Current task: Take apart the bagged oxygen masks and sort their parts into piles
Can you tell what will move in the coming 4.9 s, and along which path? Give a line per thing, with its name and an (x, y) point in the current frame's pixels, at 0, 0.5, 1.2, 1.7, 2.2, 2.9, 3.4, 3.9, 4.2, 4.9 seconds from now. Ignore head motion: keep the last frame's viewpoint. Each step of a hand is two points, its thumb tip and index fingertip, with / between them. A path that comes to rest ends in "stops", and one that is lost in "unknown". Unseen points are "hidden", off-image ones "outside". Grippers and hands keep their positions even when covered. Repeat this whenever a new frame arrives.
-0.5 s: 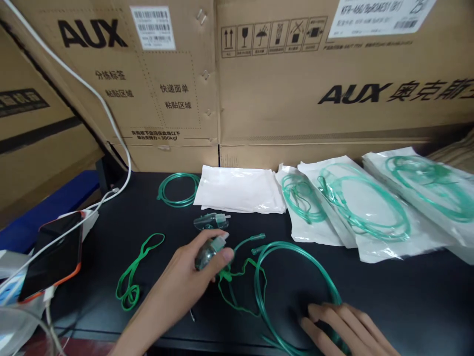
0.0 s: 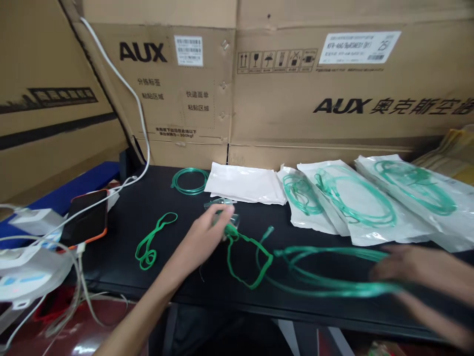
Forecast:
coiled green oxygen tube: hidden (390, 178) (254, 103) (278, 125) (248, 159) (173, 164) (189, 180) stops
clear green oxygen mask: (222, 218) (229, 226) (240, 238) (240, 238) (240, 238) (240, 238) (240, 238) (237, 234) (249, 234) (263, 234)
green elastic strap: (247, 257) (272, 270) (272, 270) (272, 270) (272, 270) (272, 270) (272, 270) (272, 270) (259, 272) (269, 272)
left hand: (233, 206)/(235, 211) (288, 211)/(266, 178) (232, 192)/(226, 187) (239, 198)/(250, 190) (234, 192)/(239, 189) (163, 141)/(170, 151) (179, 167)/(176, 163) (242, 242)/(238, 223) (239, 225)/(256, 224) (256, 248)/(258, 247)

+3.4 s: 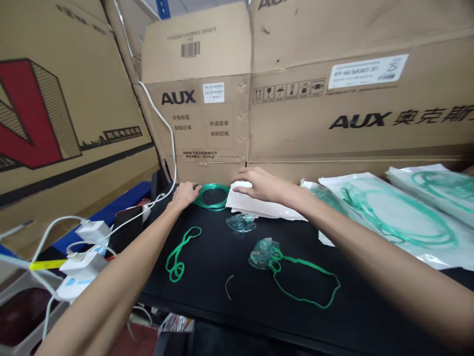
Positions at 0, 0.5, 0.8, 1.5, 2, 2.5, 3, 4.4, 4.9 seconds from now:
clear green oxygen mask: (264, 253) (263, 251) (276, 251) (291, 251) (301, 250) (308, 245) (307, 253) (301, 270) (403, 227)
green elastic strap: (304, 280) (304, 280) (292, 289) (302, 293) (293, 278) (290, 281) (299, 286) (281, 268) (250, 244)
metal nose clip: hidden hidden hidden hidden hidden hidden hidden (295, 267) (305, 257)
left hand: (202, 185)/(198, 182) (269, 260)/(262, 240) (264, 241)/(282, 240) (283, 267)/(286, 265) (279, 264)/(287, 265) (271, 261)/(276, 262) (282, 271)/(283, 278) (279, 269)/(283, 272) (241, 230)/(241, 232)
right hand: (234, 190)/(229, 186) (271, 251)/(263, 238) (284, 253)/(271, 240) (285, 260)/(283, 242) (296, 262)/(293, 240) (304, 253)/(302, 235) (304, 262)/(299, 242) (297, 282)/(289, 259) (388, 225)/(390, 215)

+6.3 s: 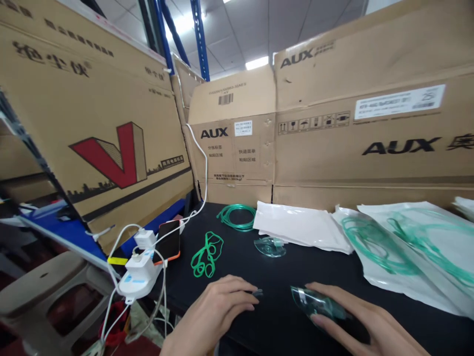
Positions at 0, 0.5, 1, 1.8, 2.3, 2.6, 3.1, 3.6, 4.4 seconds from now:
clear green oxygen mask: (318, 305) (322, 293) (320, 288) (326, 300) (318, 301) (333, 314) (339, 325) (346, 331) (338, 318)
metal nose clip: (302, 297) hidden hidden (312, 283) (308, 282) (318, 290) (317, 301) (316, 305) hidden
left hand: (252, 305)/(263, 305) (302, 273)/(305, 280) (305, 278)/(312, 277) (314, 288)/(315, 287) (309, 285)/(312, 290) (318, 294)/(316, 284) (324, 315)/(325, 283) (320, 317)/(327, 290) (280, 308)/(281, 299)

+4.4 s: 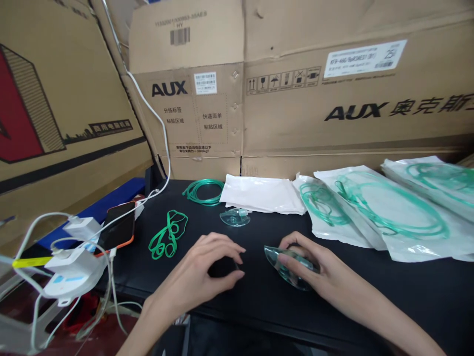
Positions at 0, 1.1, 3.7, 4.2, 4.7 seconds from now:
clear green oxygen mask: (290, 265) (242, 212) (242, 217) stops
white and clear plastic bag: (435, 183) (435, 183) outside (345, 143) (264, 165)
coiled green oxygen tube: (441, 179) (441, 179) hidden hidden (246, 174)
left hand: (240, 272)/(241, 264) (243, 220)/(244, 203) unknown
right hand: (277, 252)/(282, 257) (249, 212)/(243, 205) (440, 169)/(455, 161) (376, 145)/(348, 140) (303, 178)/(290, 177)

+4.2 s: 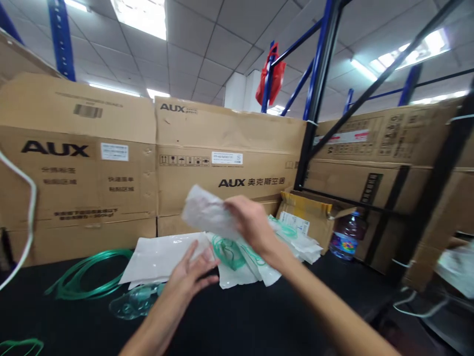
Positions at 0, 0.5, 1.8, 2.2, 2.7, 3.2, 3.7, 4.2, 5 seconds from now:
white and clear plastic bag: (211, 215) (152, 242) (132, 241) (160, 263) stops
coiled green oxygen tube: hidden (155, 237) (207, 224) (230, 211) (227, 209) (215, 333) (203, 355) outside outside
clear green oxygen mask: hidden (150, 225) (177, 224) (213, 207) (209, 201) (184, 316) (172, 346) outside outside
green elastic strap: hidden (153, 220) (187, 219) (217, 203) (214, 196) (172, 306) (166, 334) outside outside
left hand: (208, 250)/(202, 238) (145, 234)/(147, 232) (114, 241)/(116, 239) (127, 251)/(114, 247) (184, 256)/(181, 248) (169, 254)/(173, 255) (173, 332)/(180, 313) (175, 301)/(185, 319) (181, 342)/outside
right hand: (233, 209)/(221, 207) (199, 236)/(192, 236) (215, 223)/(220, 227) (239, 209)/(243, 215) (240, 209)/(243, 211) (234, 286)/(237, 296) (213, 316)/(203, 310) (197, 327)/(198, 342) (206, 319)/(192, 343)

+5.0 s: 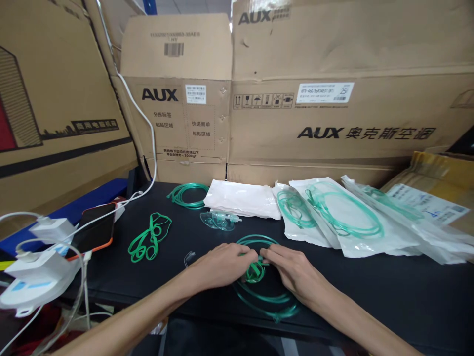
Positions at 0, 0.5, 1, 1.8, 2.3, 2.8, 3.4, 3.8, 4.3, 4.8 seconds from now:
coiled green oxygen tube: (265, 279) (262, 275) (264, 272) (279, 289) (292, 306) (297, 251) (187, 183) (188, 192) stops
clear green oxygen mask: (250, 271) (226, 252) (221, 251) (213, 250) (213, 250) (213, 250) (213, 250) (213, 250) (231, 250) (268, 235)
green elastic strap: (254, 272) (233, 258) (226, 253) (215, 245) (215, 245) (215, 245) (215, 245) (215, 245) (218, 257) (254, 260)
left hand: (252, 259)/(249, 274) (227, 243)/(230, 247) (247, 249)/(246, 240) (270, 249)/(269, 245) (278, 262)/(274, 251) (274, 212)/(269, 216) (175, 175)/(173, 175) (179, 179)/(175, 178) (212, 255)/(228, 240) (243, 264)/(255, 274)
right hand: (274, 255)/(260, 265) (263, 250)/(251, 248) (296, 297)/(280, 273) (307, 326)/(296, 296) (314, 282)/(319, 264) (303, 243)/(306, 263) (190, 179)/(192, 181) (204, 178)/(207, 181) (228, 255)/(228, 244) (270, 230)/(266, 221)

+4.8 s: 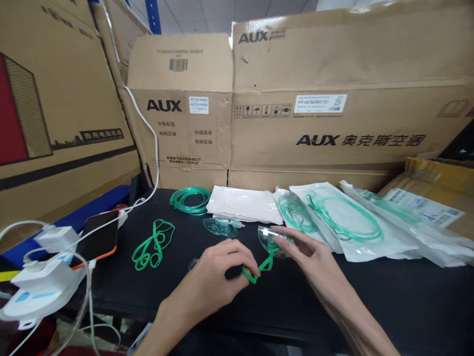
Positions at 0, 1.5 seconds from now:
clear green oxygen mask: (273, 240) (286, 255)
green elastic strap: (261, 265) (258, 298)
left hand: (249, 270)/(262, 280) (254, 274)/(253, 283)
right hand: (274, 235)/(270, 227) (281, 261)/(281, 247)

